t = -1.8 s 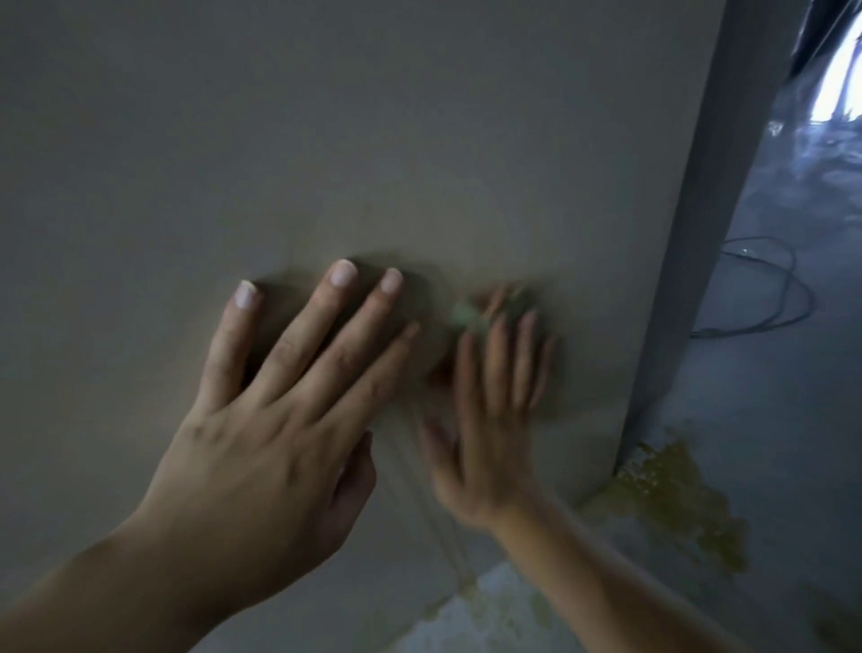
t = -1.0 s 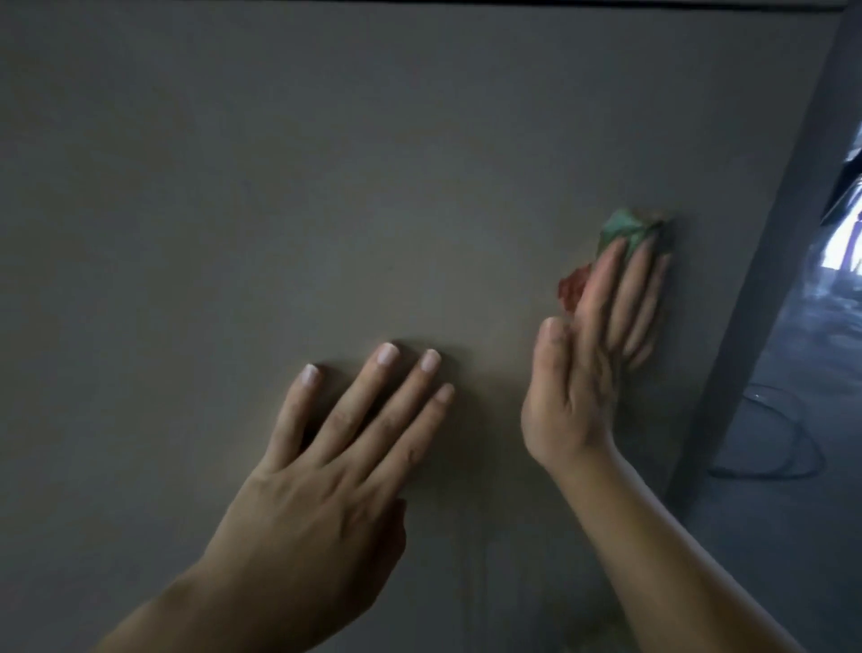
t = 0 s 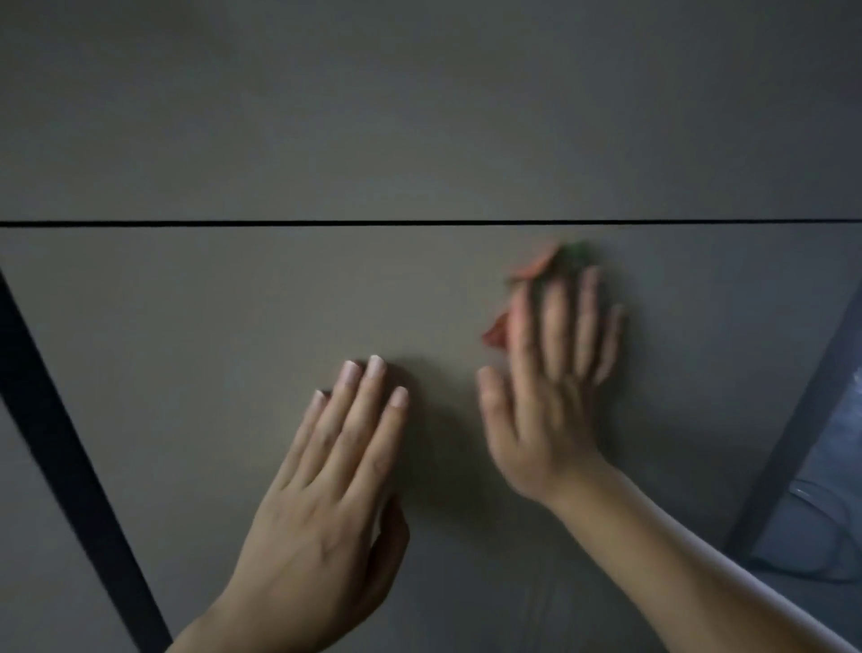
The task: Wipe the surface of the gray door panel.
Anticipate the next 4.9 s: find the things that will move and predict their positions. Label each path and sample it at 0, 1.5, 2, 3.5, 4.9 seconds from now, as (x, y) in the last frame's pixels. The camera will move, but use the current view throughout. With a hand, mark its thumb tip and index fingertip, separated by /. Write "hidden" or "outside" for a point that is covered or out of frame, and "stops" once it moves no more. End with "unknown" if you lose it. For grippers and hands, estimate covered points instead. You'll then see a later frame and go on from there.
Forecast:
green and red rag: (536, 285) (559, 538) (607, 446) outside (567, 650)
left hand: (386, 483)/(390, 381) (470, 575)/(499, 498) (483, 574)/(513, 503) (523, 625)/(562, 568) (538, 626)/(566, 572)
right hand: (483, 353)/(523, 273) (524, 579)/(542, 524) (580, 489)/(601, 434) outside (535, 645)/(561, 638)

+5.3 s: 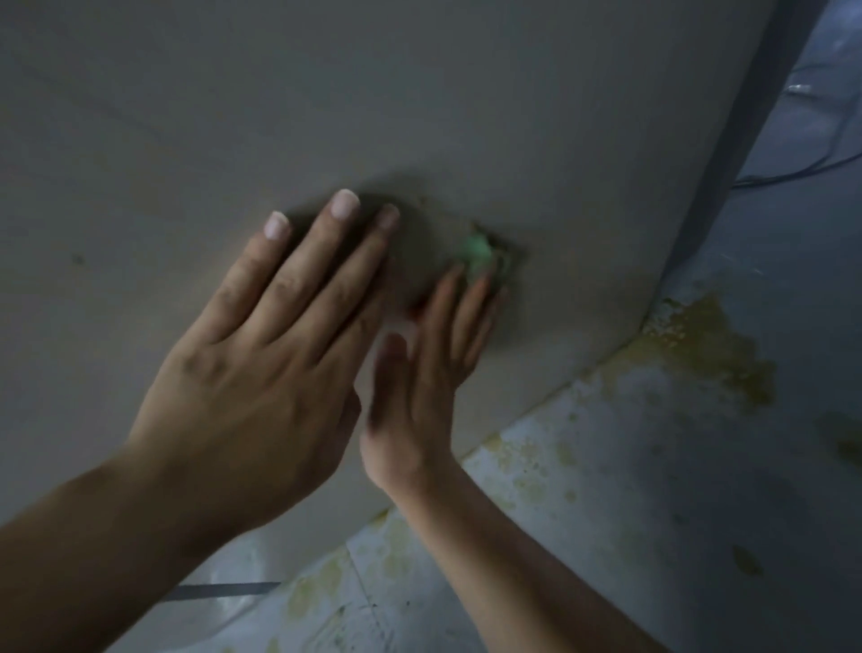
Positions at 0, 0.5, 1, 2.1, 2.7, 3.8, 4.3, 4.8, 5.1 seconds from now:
green and red rag: (474, 267) (478, 266) (491, 420) (339, 298) outside hidden hidden (380, 367) (331, 251)
left hand: (342, 343)/(378, 231) (354, 347)/(376, 231) (380, 355)/(406, 256) (182, 425)/(163, 298) outside unknown
right hand: (403, 328)/(466, 279) (419, 335)/(478, 276) (464, 402)/(501, 404) (318, 383)/(282, 314) outside unknown

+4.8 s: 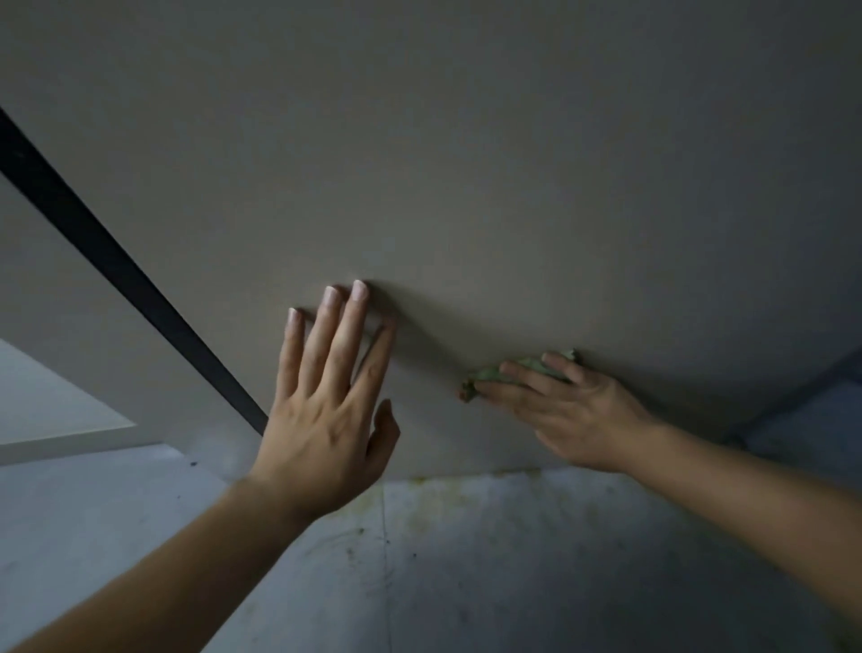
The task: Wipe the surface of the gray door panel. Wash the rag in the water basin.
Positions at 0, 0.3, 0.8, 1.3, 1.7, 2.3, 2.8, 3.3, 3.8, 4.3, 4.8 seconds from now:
green and red rag: (519, 373) (567, 290) (608, 369) outside hidden hidden hidden outside outside outside outside
left hand: (380, 396)/(379, 311) (403, 415)/(412, 349) (491, 440)/(489, 389) unknown
right hand: (540, 400)/(493, 374) (570, 330)/(553, 284) (620, 375)/(604, 360) outside unknown

